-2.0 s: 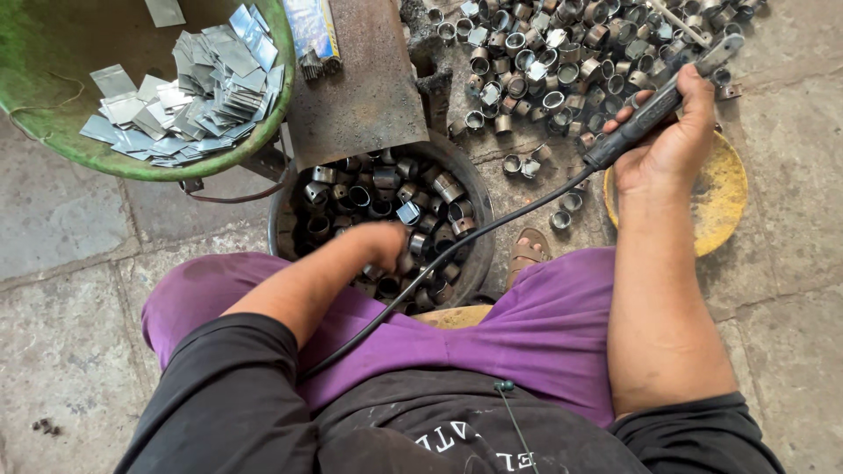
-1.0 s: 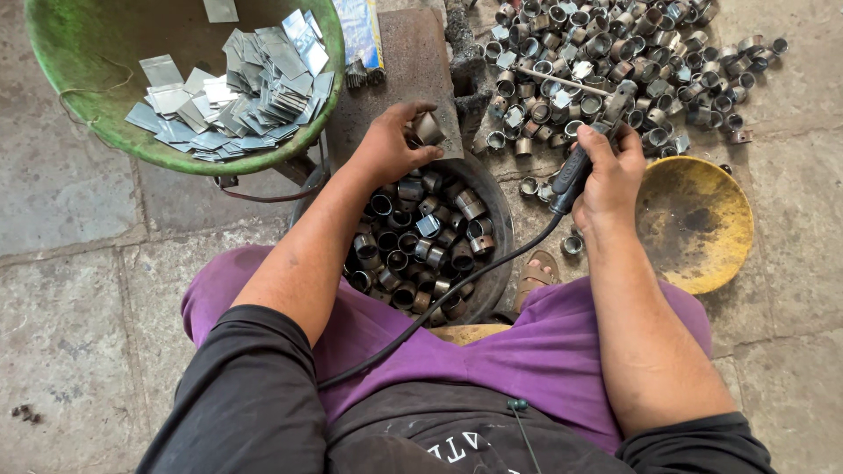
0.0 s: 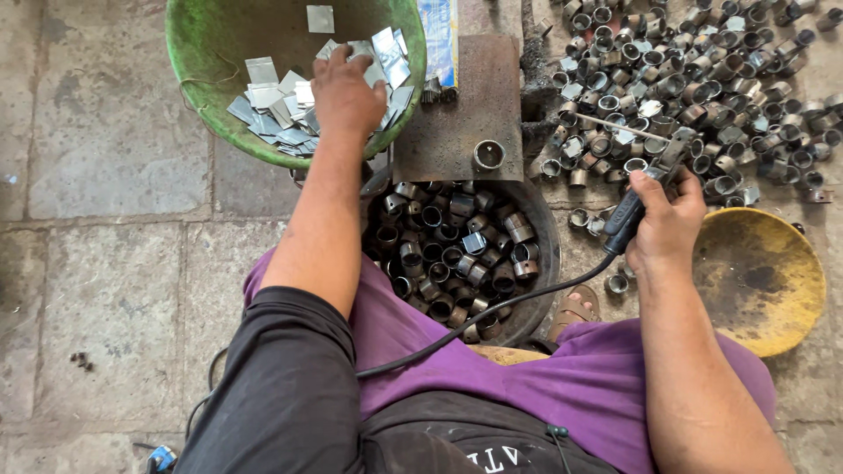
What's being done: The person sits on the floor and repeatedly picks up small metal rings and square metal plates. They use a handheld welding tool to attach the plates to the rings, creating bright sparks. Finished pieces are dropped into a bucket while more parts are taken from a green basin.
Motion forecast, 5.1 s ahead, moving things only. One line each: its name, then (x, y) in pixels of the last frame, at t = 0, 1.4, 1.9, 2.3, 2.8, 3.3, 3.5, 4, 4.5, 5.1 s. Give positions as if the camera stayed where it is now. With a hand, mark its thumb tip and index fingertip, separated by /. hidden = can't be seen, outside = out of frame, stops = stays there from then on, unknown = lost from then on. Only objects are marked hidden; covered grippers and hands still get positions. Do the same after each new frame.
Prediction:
black welding electrode holder with rod: (648, 188) (591, 189) (580, 193) (574, 198) (577, 196) (571, 188) (568, 187) stops
left hand: (381, 85)/(369, 64) (481, 164)/(475, 150) (481, 166)/(476, 151) (479, 165)/(474, 153) (479, 164)/(472, 154) (484, 174)/(473, 156) (483, 175)/(473, 156) (483, 175)/(474, 155) (482, 175)/(474, 155) (477, 178)/(458, 149)
right hand: (637, 174)/(657, 161) (558, 200)/(602, 170) (541, 215)/(589, 172) (536, 218)/(580, 177) (540, 214)/(589, 172) (539, 194)/(581, 170) (535, 195)/(581, 169) (533, 195)/(580, 168) (532, 194)/(577, 168) (534, 195)/(566, 172)

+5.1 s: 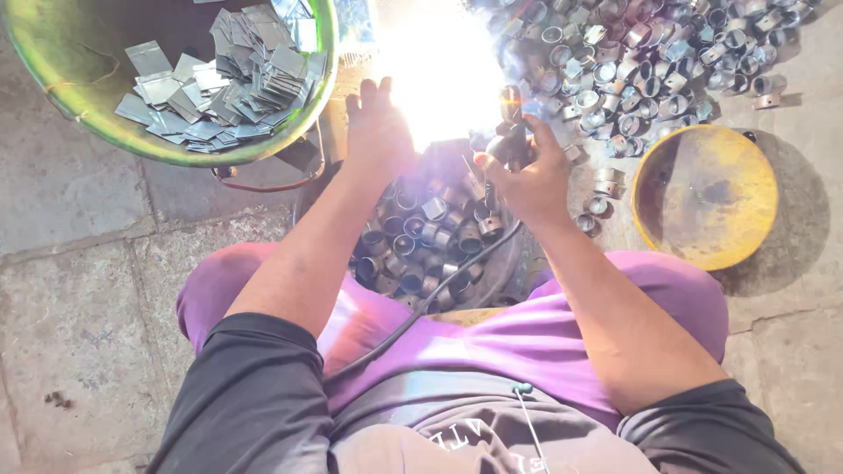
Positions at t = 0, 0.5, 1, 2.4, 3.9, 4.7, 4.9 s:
black welding electrode holder with rod: (510, 142) (516, 139) (512, 142) (490, 175) (651, 149) (655, 137) (663, 139)
left hand: (423, 147)/(397, 119) (427, 142)/(412, 129) (420, 124)/(417, 100) (367, 61)/(359, 45) (331, 44)/(328, 41) (402, 200)/(415, 187) (412, 204)/(424, 195)
right hand: (479, 157)/(510, 126) (481, 152)/(523, 114) (476, 157)/(521, 117) (467, 198)/(487, 158) (660, 115)/(668, 112) (666, 105)/(674, 104) (675, 105)/(683, 105)

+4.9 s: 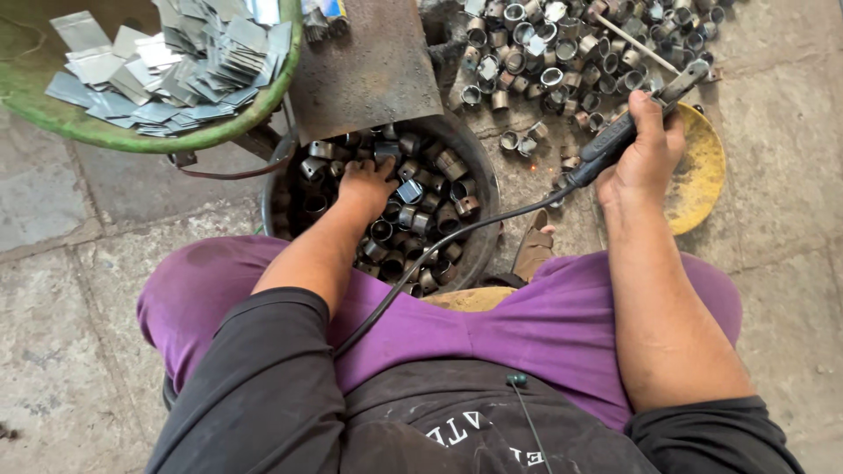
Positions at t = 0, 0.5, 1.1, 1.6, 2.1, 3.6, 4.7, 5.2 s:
black welding electrode holder with rod: (630, 126) (615, 127) (629, 139) (643, 164) (739, 186) (506, 116) (503, 120) (496, 122)
short metal pipe ring: hidden hidden hidden (426, 112) (427, 135) (381, 103) (371, 104) (371, 104)
left hand: (382, 194)/(394, 184) (402, 179)/(409, 175) (448, 151)/(457, 145) (433, 122)/(424, 99) (426, 120)/(429, 105) (370, 90)/(350, 70) (215, 49)/(172, 30) (193, 65)/(163, 57)
right hand: (641, 93)/(648, 94) (617, 102)/(632, 98) (637, 105)/(647, 105) (652, 127)/(670, 118) (767, 149)/(776, 143) (473, 118)/(507, 103) (468, 122)/(498, 94) (460, 130)/(487, 105)

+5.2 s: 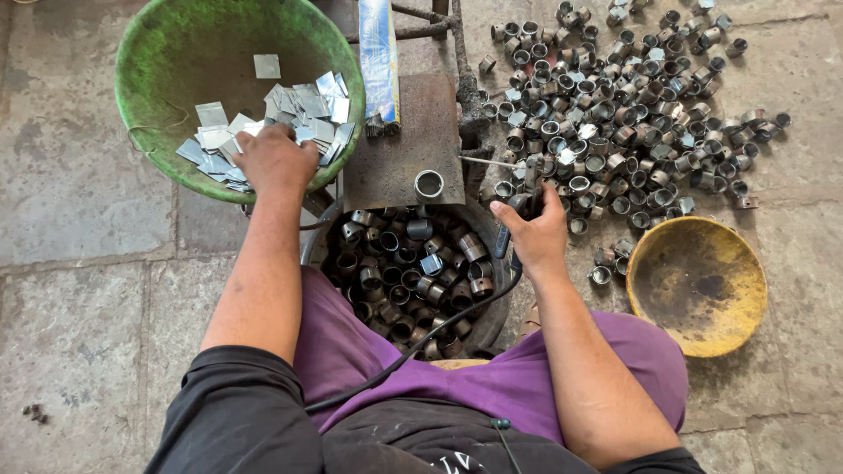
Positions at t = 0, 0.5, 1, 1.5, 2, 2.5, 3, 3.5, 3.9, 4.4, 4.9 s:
black welding electrode holder with rod: (523, 203) (516, 203) (516, 207) (519, 207) (515, 205) (508, 212) (494, 222) stops
left hand: (307, 146)/(289, 139) (294, 157)/(270, 138) (302, 174)/(311, 139) (301, 154)/(298, 122) (414, 207)/(402, 180) (419, 200)/(408, 172) (422, 197)/(415, 167) (426, 196)/(423, 186) (427, 198)/(423, 188) (429, 204)/(424, 187) (426, 205)/(419, 184)
right hand: (494, 206)/(517, 190) (488, 206)/(513, 186) (489, 210)/(516, 189) (491, 208)/(516, 189) (487, 205)/(520, 186) (479, 218)/(513, 194) (463, 235)/(502, 200) (463, 239)/(491, 204) (460, 240)/(490, 203) (460, 241)/(487, 205) (462, 241)/(482, 207)

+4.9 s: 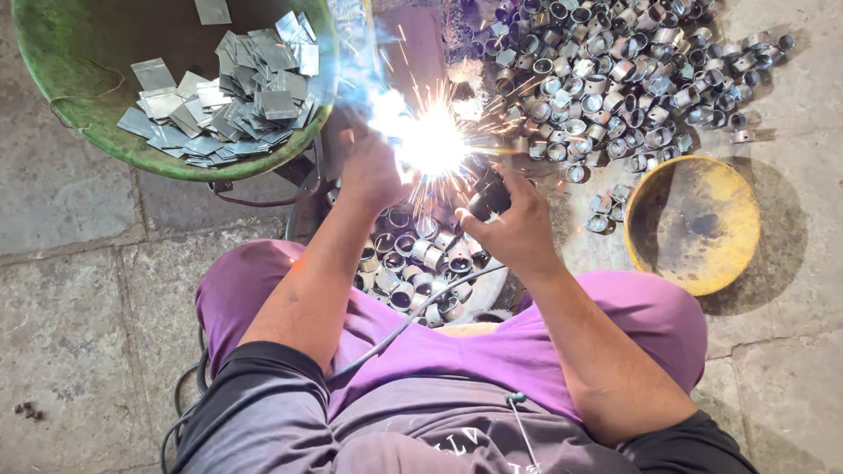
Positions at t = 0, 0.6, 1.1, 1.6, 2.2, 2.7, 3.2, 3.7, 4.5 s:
black welding electrode holder with rod: (491, 194) (476, 196) (469, 195) (468, 195) (580, 162) (579, 168) (629, 155) (703, 168) (657, 165)
short metal pipe ring: (417, 148) (417, 148) (417, 148) (417, 148) (417, 148) (422, 159) (429, 187) hidden hidden
small square metal plate: (418, 144) (416, 146) (416, 146) (416, 146) (416, 146) (422, 156) (431, 183) hidden hidden
left hand: (416, 170)/(407, 145) (378, 130)/(367, 101) (381, 128)/(376, 105) (377, 127)/(374, 102) (379, 130)/(376, 93) (409, 180)/(436, 115) (420, 198)/(443, 142) (460, 216)/(455, 196) (443, 244)/(435, 236)
right hand: (463, 216)/(484, 174) (439, 217)/(474, 170) (430, 218)/(465, 172) (433, 218)/(464, 170) (599, 134)/(584, 137) (584, 139)/(590, 134) (646, 132)/(643, 129) (747, 147)/(714, 142) (688, 145)/(663, 147)

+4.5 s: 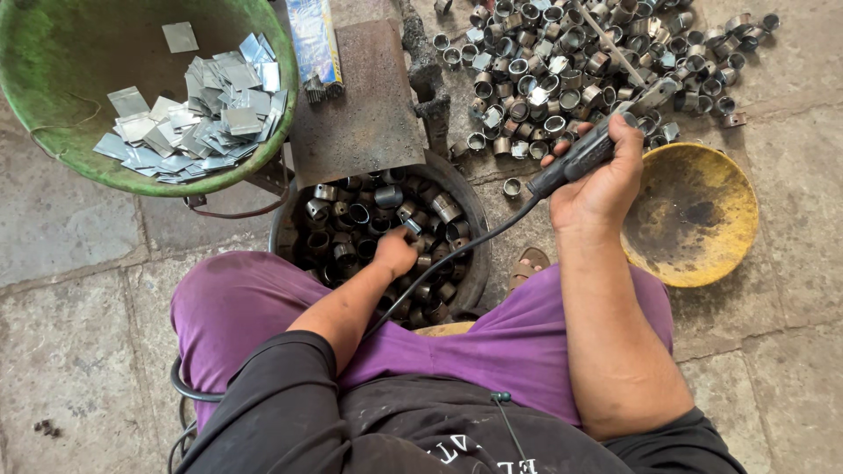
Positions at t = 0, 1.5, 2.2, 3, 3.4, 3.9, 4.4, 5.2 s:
black welding electrode holder with rod: (598, 142) (567, 146) (537, 147) (474, 178) (471, 178) (467, 178) (467, 177) (449, 185)
small square metal plate: hidden hidden (310, 114) (393, 143) (396, 141) (398, 141) (398, 142) (386, 144)
left hand: (423, 241)/(415, 234) (241, 142)/(245, 110) (316, 138)/(296, 109) (397, 162)/(385, 129) (400, 160)/(393, 136) (400, 162)/(396, 152) (395, 165)/(397, 150) (346, 123)/(339, 107)
right hand: (622, 120)/(603, 125) (579, 123)/(573, 122) (526, 136)/(538, 129) (441, 205)/(486, 150) (440, 205)/(482, 152) (435, 209)/(473, 158) (436, 206)/(473, 159) (413, 213)/(454, 158)

